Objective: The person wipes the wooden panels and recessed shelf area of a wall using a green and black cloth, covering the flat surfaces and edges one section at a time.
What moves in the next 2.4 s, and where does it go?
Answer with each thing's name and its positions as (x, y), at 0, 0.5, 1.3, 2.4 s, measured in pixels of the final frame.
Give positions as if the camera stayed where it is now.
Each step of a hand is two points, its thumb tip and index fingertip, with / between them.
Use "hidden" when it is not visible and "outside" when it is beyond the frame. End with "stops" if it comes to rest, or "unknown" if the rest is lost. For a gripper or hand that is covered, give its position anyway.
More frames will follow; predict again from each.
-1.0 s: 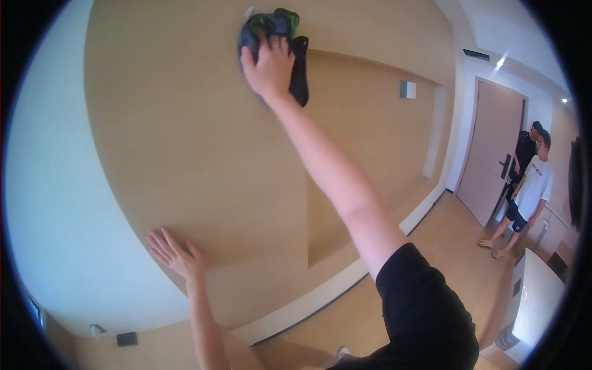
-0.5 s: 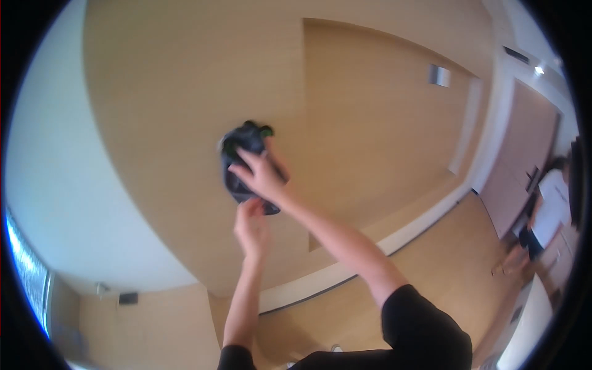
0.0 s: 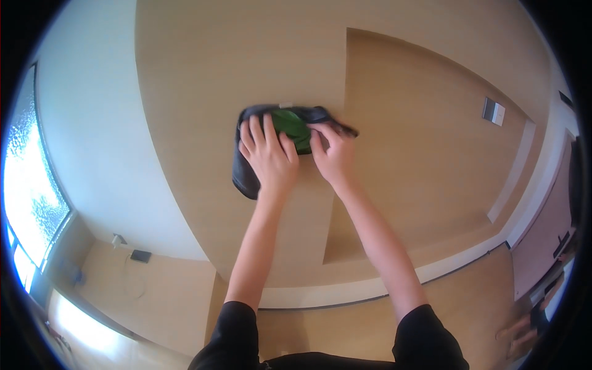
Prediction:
green and black cloth: (278, 141) (259, 111) (209, 52) hidden
left hand: (282, 137)/(265, 114) (303, 115)/(289, 86) (250, 47)/(233, 15) (158, 66)/(143, 58)
right hand: (312, 138)/(310, 128) (336, 134)/(345, 117) (347, 133)/(361, 120) (303, 74)/(305, 48)

